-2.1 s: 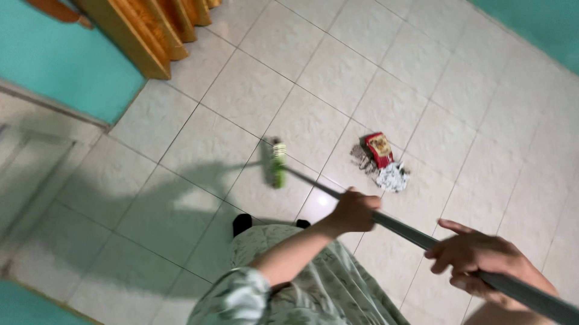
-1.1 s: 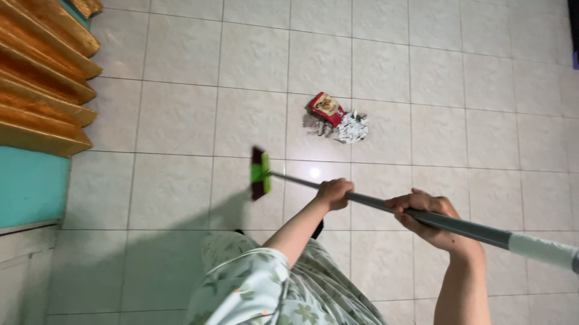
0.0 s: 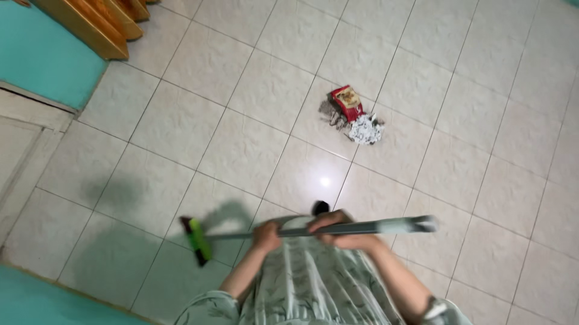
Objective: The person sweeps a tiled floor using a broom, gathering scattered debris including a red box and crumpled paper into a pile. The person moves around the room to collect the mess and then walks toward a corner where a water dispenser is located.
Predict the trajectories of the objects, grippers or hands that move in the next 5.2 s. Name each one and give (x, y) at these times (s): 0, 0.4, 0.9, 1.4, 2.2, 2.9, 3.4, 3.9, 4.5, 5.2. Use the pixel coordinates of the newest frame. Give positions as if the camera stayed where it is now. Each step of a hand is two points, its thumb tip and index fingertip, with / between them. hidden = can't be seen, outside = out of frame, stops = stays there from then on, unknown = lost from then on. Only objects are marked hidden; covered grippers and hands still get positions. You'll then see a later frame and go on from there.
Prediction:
green broom with gray handle: (289, 233) (396, 179) (349, 237) (449, 171) (417, 294) (560, 193) (489, 304) (573, 237) (547, 298) outside
left hand: (279, 229)/(283, 223) (380, 176)/(383, 175) (333, 243)/(327, 236) (417, 171)/(421, 168) (394, 292)/(388, 290) (508, 180)/(505, 179) (458, 297)/(454, 295) (518, 217)/(521, 215) (507, 293)/(501, 288) (572, 211)/(575, 207)
right hand: (327, 237)/(313, 230) (450, 200)/(443, 193) (399, 229)/(391, 227) (520, 185)/(509, 182) (471, 293)/(461, 292) outside (552, 300)/(545, 305) outside outside outside

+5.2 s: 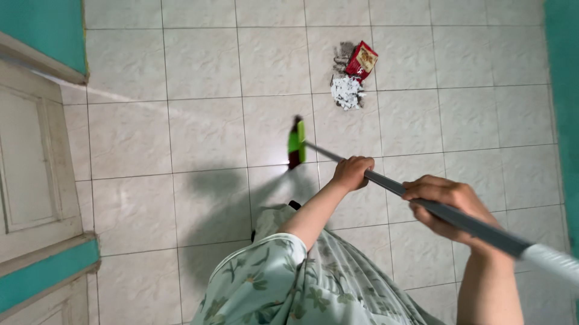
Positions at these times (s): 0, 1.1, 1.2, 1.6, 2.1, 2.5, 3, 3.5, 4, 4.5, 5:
green broom with gray handle: (375, 178) (310, 265) (347, 257) (400, 293) outside outside outside outside outside outside outside
left hand: (363, 175)/(367, 170) (301, 254)/(306, 246) (334, 242)/(338, 237) (381, 263)/(382, 261) outside (358, 318)/(362, 315) outside outside outside outside (312, 315)/(317, 312)
right hand: (413, 209)/(407, 200) (352, 298)/(341, 290) (390, 302)/(380, 291) outside outside outside outside outside outside outside outside

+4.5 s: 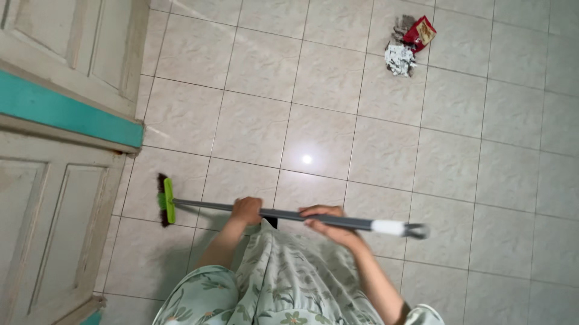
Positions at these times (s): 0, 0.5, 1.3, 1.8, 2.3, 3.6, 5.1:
green broom with gray handle: (271, 213) (355, 177) (293, 148) (406, 94) (311, 72) (320, 22) outside
left hand: (263, 215)/(263, 209) (348, 179)/(354, 175) (280, 153)/(282, 149) (392, 105)/(398, 102) (296, 92)/(299, 88) (307, 47)/(309, 44) outside
right hand: (310, 223)/(305, 216) (375, 199)/(376, 190) (332, 147)/(324, 140) (437, 97)/(437, 86) (353, 55)/(350, 52) outside outside

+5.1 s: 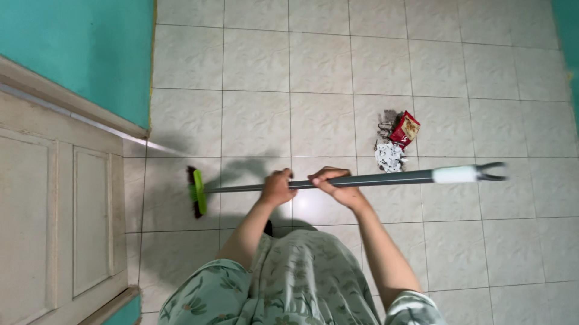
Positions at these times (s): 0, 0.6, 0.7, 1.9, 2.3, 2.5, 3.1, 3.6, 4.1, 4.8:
green broom with gray handle: (299, 185) (369, 173) (374, 170) (419, 116) (414, 80) (335, 71) (310, 75) (396, 68) (303, 111) (442, 159)
left hand: (295, 190)/(291, 180) (364, 177)/(366, 176) (371, 172)/(373, 171) (400, 123)/(403, 122) (401, 97)/(398, 95) (328, 89)/(322, 84) (301, 86)/(303, 85) (390, 89)/(392, 87) (289, 125)/(286, 120) (427, 161)/(431, 159)
right hand: (315, 184)/(314, 184) (379, 175)/(378, 172) (381, 171)/(381, 168) (450, 107)/(444, 103) (452, 64)/(446, 61) (370, 56)/(365, 55) (330, 61)/(325, 57) (409, 47)/(408, 42) (329, 103)/(326, 100) (461, 166)/(460, 159)

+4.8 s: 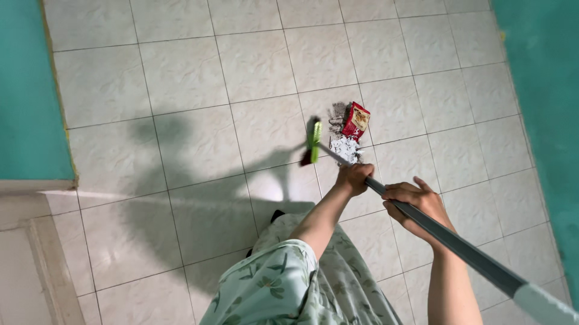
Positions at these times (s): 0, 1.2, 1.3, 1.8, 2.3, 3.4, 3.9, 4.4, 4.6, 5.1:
green broom with gray handle: (375, 185) (384, 262) (408, 259) (356, 306) outside outside outside outside outside outside
left hand: (366, 178)/(369, 177) (363, 248)/(366, 244) (385, 243)/(388, 238) (335, 292)/(334, 286) outside/(288, 321) outside outside outside outside outside
right hand: (388, 206)/(386, 197) (413, 289)/(408, 283) (437, 295)/(434, 288) outside outside outside outside outside outside outside

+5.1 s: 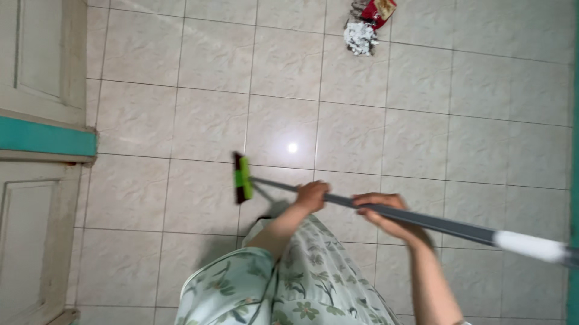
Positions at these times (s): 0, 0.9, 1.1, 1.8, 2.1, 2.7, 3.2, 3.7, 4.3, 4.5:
green broom with gray handle: (336, 200) (254, 280) (279, 271) (349, 226) (266, 223) (424, 155) (404, 187) (410, 183) (510, 103) (451, 163)
left hand: (321, 199)/(326, 193) (249, 273)/(246, 266) (270, 263)/(272, 254) (332, 215)/(334, 210) (256, 224)/(256, 217) (401, 145)/(405, 141) (380, 195)/(377, 187) (382, 184)/(381, 182) (468, 117)/(467, 110) (425, 174)/(418, 172)
right hand: (363, 212)/(355, 204) (276, 296)/(272, 289) (301, 294)/(296, 286) (385, 263)/(381, 254) (286, 234)/(283, 228) (454, 165)/(449, 159) (467, 184)/(453, 180) (464, 175)/(448, 174) outside (512, 138)/(499, 139)

